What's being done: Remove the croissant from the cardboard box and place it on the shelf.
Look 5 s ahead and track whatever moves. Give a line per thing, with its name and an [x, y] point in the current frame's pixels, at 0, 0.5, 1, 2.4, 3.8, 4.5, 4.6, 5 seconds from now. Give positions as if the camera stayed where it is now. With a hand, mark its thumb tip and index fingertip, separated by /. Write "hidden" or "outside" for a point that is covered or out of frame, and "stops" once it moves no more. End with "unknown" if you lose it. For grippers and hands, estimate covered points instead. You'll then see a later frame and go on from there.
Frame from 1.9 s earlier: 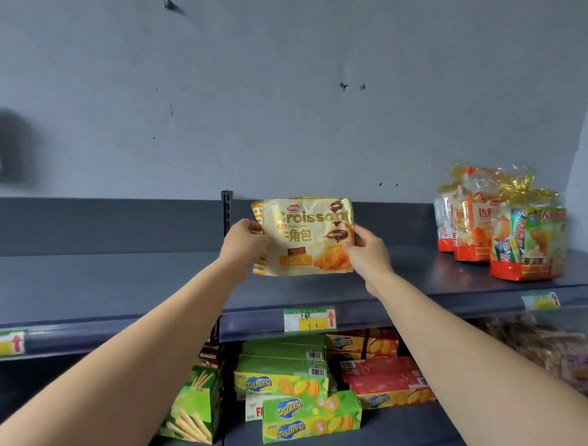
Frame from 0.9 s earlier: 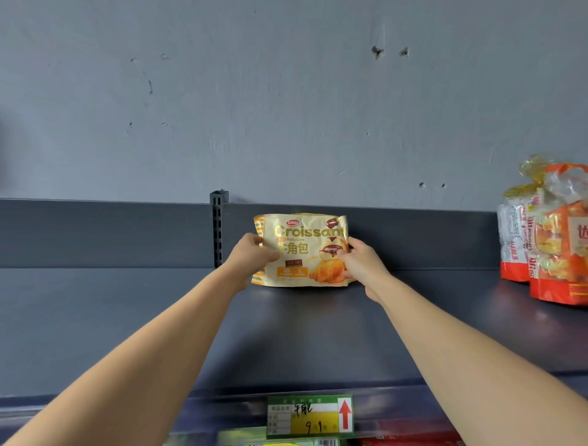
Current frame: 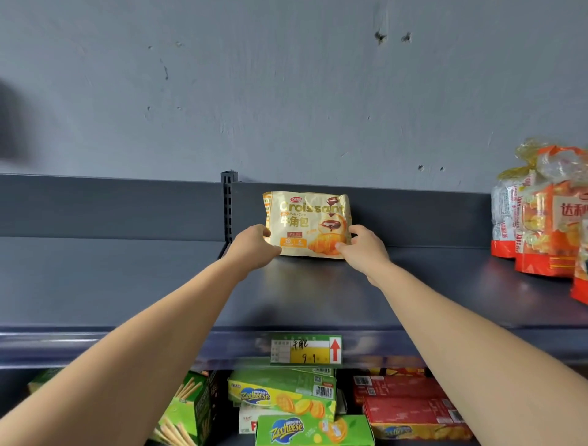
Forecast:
cream croissant packet: [307, 225] [289, 216] stops
left hand: [279, 247]/[269, 231] [268, 262]/[272, 257] [216, 377]/[238, 358] unknown
right hand: [337, 242]/[347, 226] [333, 265]/[337, 256] [317, 390]/[324, 366] unknown

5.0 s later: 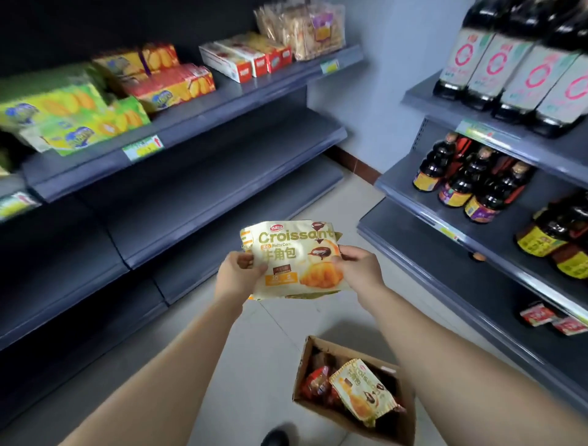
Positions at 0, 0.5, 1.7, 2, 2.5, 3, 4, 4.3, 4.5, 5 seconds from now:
cream croissant packet: [293, 258] [137, 147] outside outside outside stops
left hand: [266, 260]/[253, 255] [104, 155]/[84, 150] outside outside outside outside outside outside outside [54, 137]/[67, 129]
right hand: [333, 258]/[329, 249] [209, 145]/[201, 130] outside outside outside outside outside outside outside [155, 130]/[157, 123]

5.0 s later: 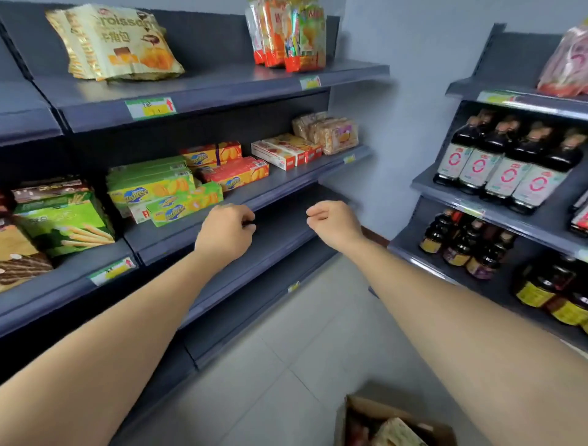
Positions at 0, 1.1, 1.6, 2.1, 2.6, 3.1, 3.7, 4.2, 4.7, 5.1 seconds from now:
cream croissant packet: [397, 434] [397, 434] outside outside [424, 393] [387, 324] [267, 215] [165, 80] [123, 40] [124, 50]
left hand: [250, 223]/[250, 217] [436, 403]/[435, 400] outside/[389, 436] [397, 442]/[389, 433] [404, 391]/[399, 386] [370, 334]/[369, 330] [240, 224]/[236, 225] [124, 85]/[123, 85] [79, 42]/[86, 44] [82, 58]/[84, 52]
right hand: [310, 219]/[306, 214] [492, 426]/[484, 423] outside outside [454, 397]/[450, 395] [420, 323]/[413, 318] [302, 207]/[299, 199] [205, 76]/[212, 74] [163, 43]/[161, 33] [162, 56]/[159, 44]

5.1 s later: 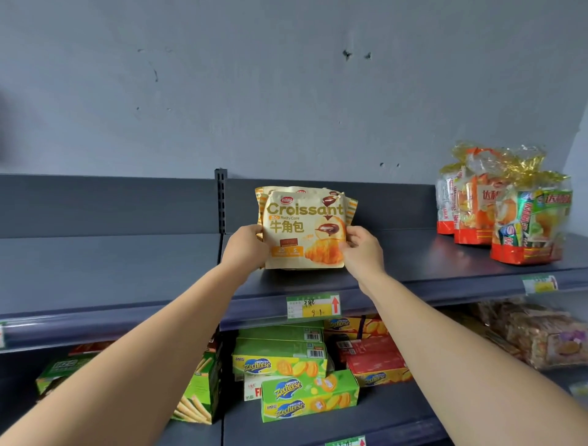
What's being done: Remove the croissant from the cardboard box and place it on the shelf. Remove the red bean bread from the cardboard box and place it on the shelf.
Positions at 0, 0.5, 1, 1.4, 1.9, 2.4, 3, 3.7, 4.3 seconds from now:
left hand: [265, 239]/[270, 230] [275, 243]/[268, 238] [276, 252]/[258, 239] [280, 270]/[268, 252] [307, 414]/[308, 382] outside unknown
right hand: [343, 241]/[343, 226] [335, 241]/[343, 224] [340, 246]/[349, 229] [352, 265]/[348, 255] [388, 406]/[381, 383] outside unknown

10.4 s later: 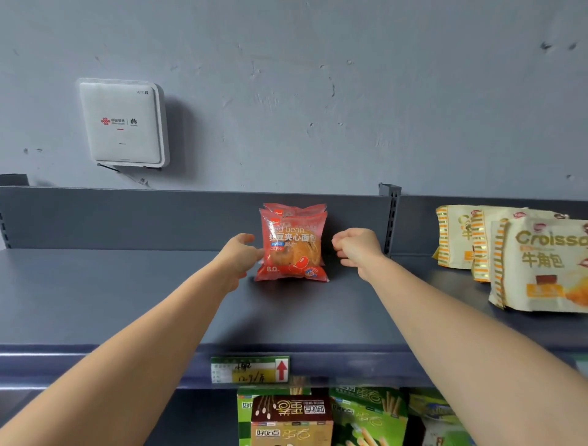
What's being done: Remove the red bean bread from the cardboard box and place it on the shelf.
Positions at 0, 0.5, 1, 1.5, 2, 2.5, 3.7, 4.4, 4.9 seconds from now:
left hand: [265, 251]/[253, 237] [271, 282]/[287, 273] [370, 430]/[375, 398] outside unknown
right hand: [337, 245]/[331, 241] [369, 285]/[365, 288] [522, 438]/[510, 437] unknown

